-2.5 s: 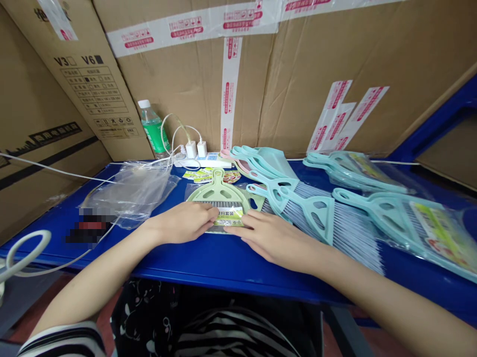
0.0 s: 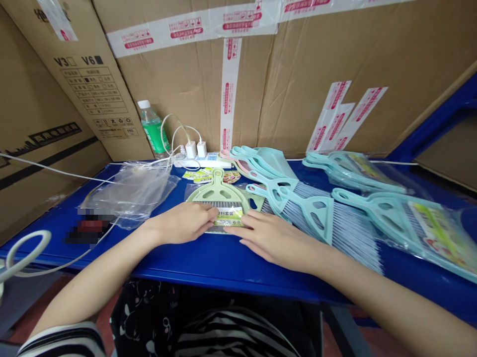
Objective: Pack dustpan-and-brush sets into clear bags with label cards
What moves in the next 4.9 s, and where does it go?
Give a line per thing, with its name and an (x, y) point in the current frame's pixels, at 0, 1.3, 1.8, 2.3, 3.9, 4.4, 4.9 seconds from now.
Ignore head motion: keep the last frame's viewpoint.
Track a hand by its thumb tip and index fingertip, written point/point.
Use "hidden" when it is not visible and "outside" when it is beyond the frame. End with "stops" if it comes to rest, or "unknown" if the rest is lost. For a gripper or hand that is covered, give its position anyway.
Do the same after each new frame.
green dustpan-and-brush set in clear bag: (218, 206) (218, 206) (217, 206) (215, 202) hidden hidden (365, 161)
left hand: (211, 223)/(206, 229) (187, 211)/(203, 220) (187, 215)/(186, 210) (181, 212)/(186, 206) (231, 218)/(232, 226) (228, 215)/(232, 223) (227, 215)/(232, 221)
right hand: (240, 240)/(224, 232) (248, 218)/(249, 229) (249, 220)/(245, 224) (243, 212)/(244, 182) unknown

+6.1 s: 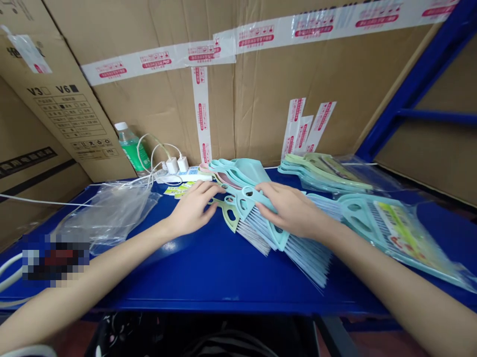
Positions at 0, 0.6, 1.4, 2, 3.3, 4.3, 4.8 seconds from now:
light blue dustpan: (247, 172) (250, 171) (198, 201) (194, 239) (198, 246) (191, 251) (197, 252)
light blue hand brush: (288, 232) (289, 235) (287, 238) (238, 244) (194, 242) (181, 245) (186, 247)
left hand: (216, 201)/(226, 195) (245, 177)/(241, 181) (177, 226)/(186, 228) (167, 219)/(168, 221) (159, 212)/(159, 225) (165, 228)/(172, 234) (169, 231)/(175, 236)
right hand: (256, 201)/(252, 198) (255, 206)/(252, 204) (250, 211)/(247, 208) (204, 228)/(201, 226) (179, 259)/(176, 224) (176, 270)/(174, 228) (184, 280)/(169, 235)

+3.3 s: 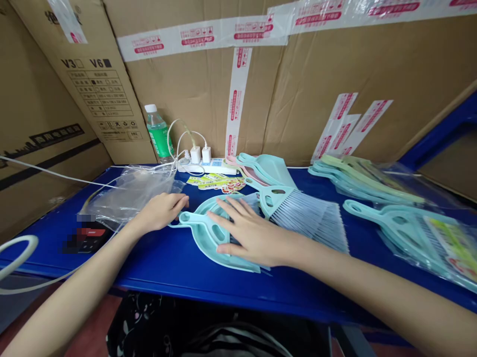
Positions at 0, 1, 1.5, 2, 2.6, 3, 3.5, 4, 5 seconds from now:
light blue dustpan: (224, 238) (221, 242) (228, 244) (229, 246) (229, 248) (227, 247) (226, 246) (225, 245) (219, 248)
light blue hand brush: (230, 234) (217, 236) (223, 239) (224, 241) (224, 240) (223, 239) (222, 238) (220, 238) (215, 242)
left hand: (187, 199)/(185, 213) (197, 217)/(200, 223) (201, 220)/(203, 225) (203, 224)/(205, 228) (201, 225)/(204, 227) (199, 225)/(202, 227) (200, 225)/(202, 227) (198, 224)/(201, 227) (194, 230)/(191, 233)
right hand: (212, 250)/(205, 214) (211, 260)/(203, 217) (219, 272)/(201, 223) (216, 274)/(199, 226) (214, 269)/(199, 226) (213, 264)/(207, 217) (219, 256)/(222, 216) (230, 232)/(235, 222) (254, 205)/(241, 203)

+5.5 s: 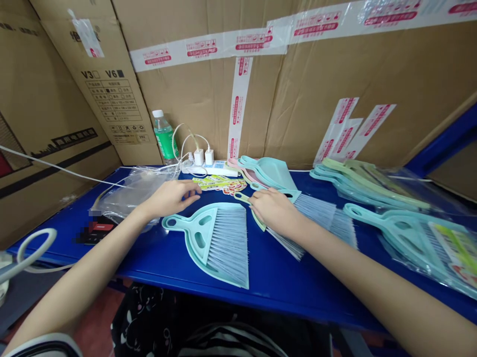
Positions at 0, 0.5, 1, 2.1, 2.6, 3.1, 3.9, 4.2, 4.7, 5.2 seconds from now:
colourful label card: hidden (219, 182) (220, 182) (219, 182) (225, 186) (234, 238) (232, 243) stops
left hand: (199, 197)/(199, 197) (208, 190)/(215, 189) (205, 190)/(211, 191) (204, 189)/(208, 190) (213, 191)/(223, 197) (220, 219)/(230, 233) (228, 229)/(226, 217) stops
right hand: (253, 205)/(249, 207) (246, 212)/(245, 209) (248, 212)/(250, 212) (247, 214)/(250, 214) (258, 198)/(249, 197) (231, 217)/(229, 206) (226, 240)/(227, 214) (225, 242)/(226, 214) (224, 244)/(225, 215) (224, 246)/(226, 214)

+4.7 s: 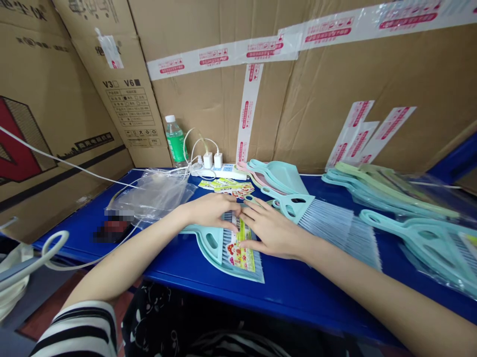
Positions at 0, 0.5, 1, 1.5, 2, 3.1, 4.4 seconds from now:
left hand: (241, 232)/(236, 220) (241, 232)/(235, 220) (239, 233)/(235, 220) (235, 233)/(234, 220) (236, 232)/(233, 220) (222, 204)/(218, 205) (231, 202)/(231, 210)
right hand: (234, 247)/(234, 217) (234, 249)/(235, 216) (234, 251)/(233, 215) (233, 251)/(233, 214) (234, 250)/(231, 215) (265, 232)/(250, 219) (247, 229)/(231, 211)

